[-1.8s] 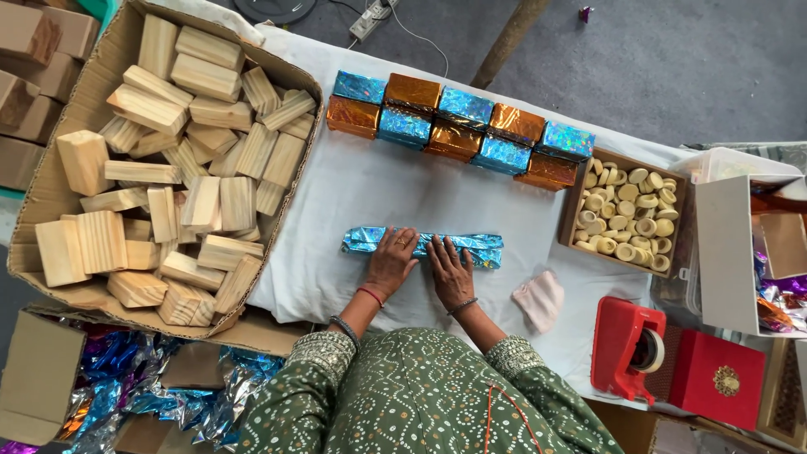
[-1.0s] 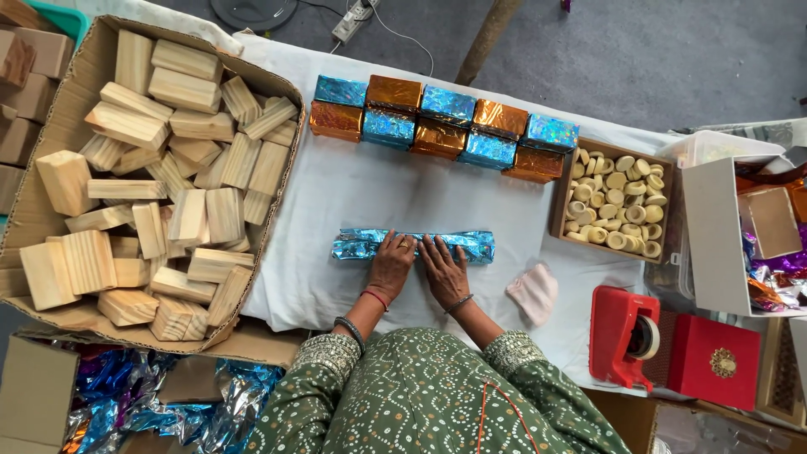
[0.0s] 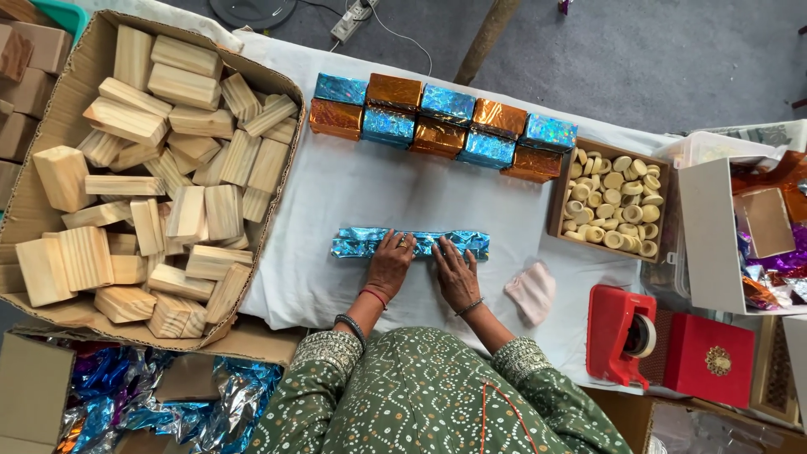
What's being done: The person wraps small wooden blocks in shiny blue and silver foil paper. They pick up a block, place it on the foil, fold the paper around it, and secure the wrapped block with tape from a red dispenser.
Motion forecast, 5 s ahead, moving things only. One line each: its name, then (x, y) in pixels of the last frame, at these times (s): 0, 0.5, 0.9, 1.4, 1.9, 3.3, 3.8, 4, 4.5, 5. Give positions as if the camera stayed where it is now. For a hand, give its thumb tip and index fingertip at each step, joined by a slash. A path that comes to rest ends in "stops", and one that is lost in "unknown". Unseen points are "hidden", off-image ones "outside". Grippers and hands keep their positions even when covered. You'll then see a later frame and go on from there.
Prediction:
right hand: (441, 268)/(434, 243) (450, 270)/(455, 245) (479, 277)/(485, 257) (536, 306)/(541, 299) (713, 336)/(707, 334) (638, 369)/(636, 374) (639, 381)/(634, 381) (630, 385)/(629, 385) (622, 382)/(622, 383) (605, 392)/(612, 391)

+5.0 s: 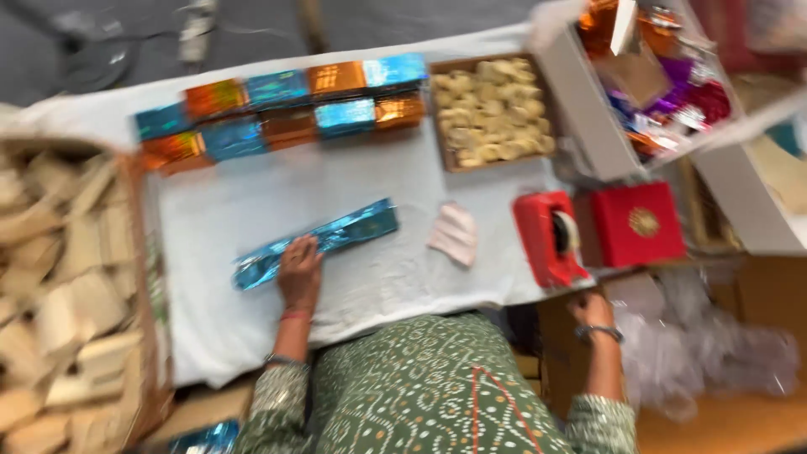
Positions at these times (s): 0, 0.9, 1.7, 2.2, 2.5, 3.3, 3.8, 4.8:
block in shiny blue foil: (317, 242) (340, 242) stops
left hand: (320, 254)/(314, 238) (331, 253)/(332, 237) (337, 252)/(332, 237) (336, 254)/(331, 238) (323, 260)/(325, 242) (307, 258)/(304, 246) (299, 254)/(297, 253) (276, 269)/(252, 264)
right hand: (567, 301)/(573, 297) (351, 228)/(355, 226) (348, 233)/(366, 232) (343, 237)/(341, 232) (327, 239)/(319, 231) (321, 260)/(310, 240) (318, 250)/(316, 241) (316, 251)/(314, 243)

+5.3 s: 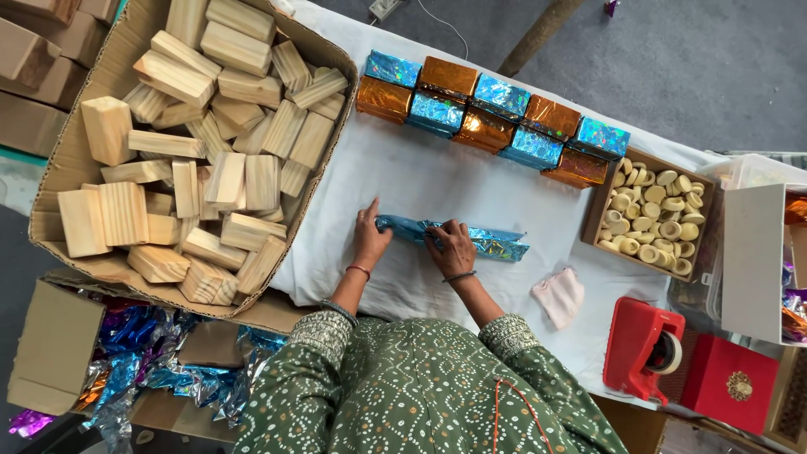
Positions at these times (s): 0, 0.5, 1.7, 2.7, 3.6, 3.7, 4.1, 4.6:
left hand: (387, 227)/(376, 196) (384, 224)/(373, 227) (359, 226)/(359, 225) (406, 234)/(408, 225) (407, 239)/(415, 232) (412, 239)/(414, 233) (408, 235)/(412, 233) (409, 230)/(410, 228)

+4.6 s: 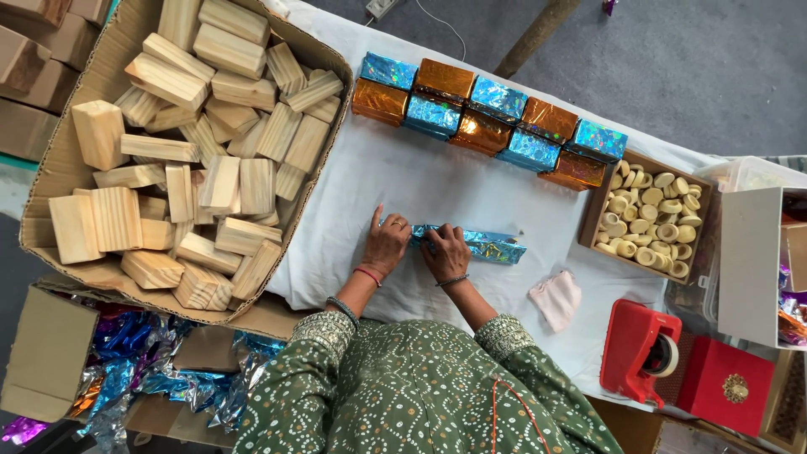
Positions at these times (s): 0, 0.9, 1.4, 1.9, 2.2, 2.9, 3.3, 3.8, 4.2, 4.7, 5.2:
block in shiny blue foil: (445, 241) (447, 240) (448, 240) (451, 241) (458, 241) (462, 242) (468, 243) stops
left hand: (407, 234)/(408, 231) (394, 220)/(389, 222) (400, 217)/(380, 210) (414, 228)/(408, 226) (420, 226)/(411, 229) (428, 227)/(421, 229) (442, 227)/(434, 231) (427, 217)/(430, 217) (434, 251)/(442, 217) (430, 251)/(444, 224) (430, 253)/(448, 217)
right hand: (423, 242)/(428, 237) (421, 240)/(427, 240) (423, 242)/(427, 240) (422, 241)/(430, 236) (426, 245)/(435, 228) (431, 248)/(436, 237) (433, 249)/(444, 227) (443, 234)/(447, 230) (443, 233)/(448, 230) (451, 235)/(458, 238) (460, 235)/(469, 243)

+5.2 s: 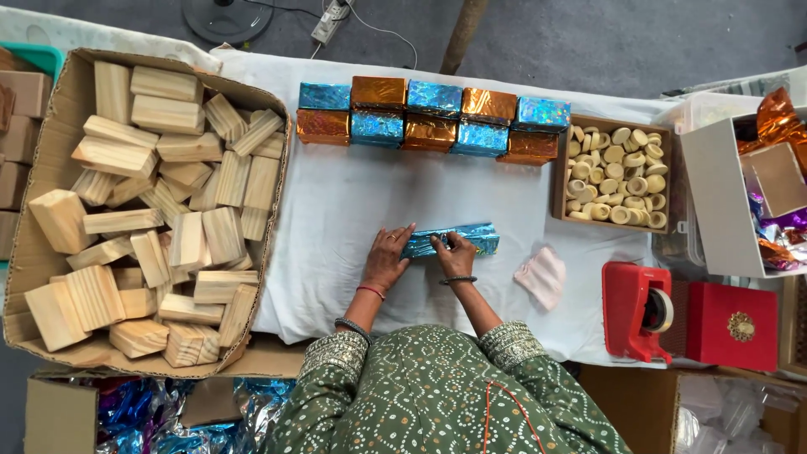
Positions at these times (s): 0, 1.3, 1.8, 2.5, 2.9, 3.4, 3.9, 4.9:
left hand: (408, 260)/(414, 222) (433, 265)/(427, 222) (443, 265)/(436, 221) (446, 263)/(442, 219) (443, 266)/(445, 222) (445, 247)/(442, 225) stops
right hand: (432, 236)/(443, 242) (434, 264)/(437, 237) (460, 246)/(458, 232) (451, 240)/(445, 232) (457, 257)/(453, 237) (449, 244)/(452, 241) (467, 233)/(480, 224) (455, 239)/(456, 233)

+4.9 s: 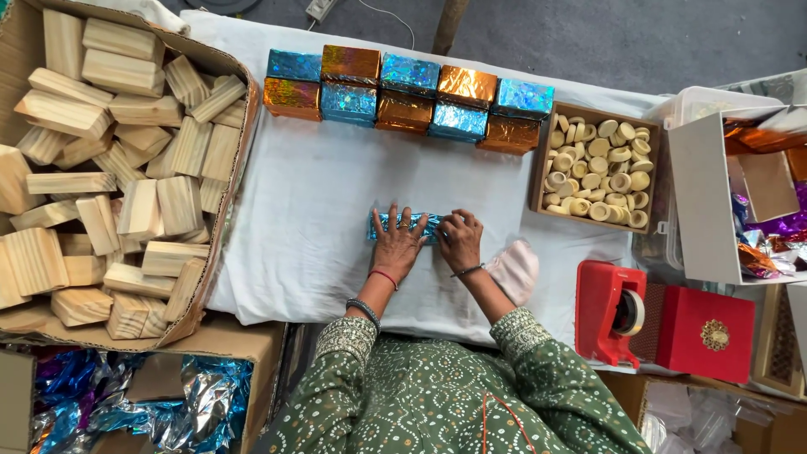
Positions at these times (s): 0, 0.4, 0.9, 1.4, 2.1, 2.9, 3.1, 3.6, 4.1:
right hand: (437, 232)/(438, 226) (433, 236)/(433, 228) (432, 230)/(432, 222) (440, 233)/(438, 226) (452, 226)/(462, 223) (443, 236)/(442, 220) (444, 229)/(445, 221) (440, 224)/(446, 214) (433, 226)/(439, 215)

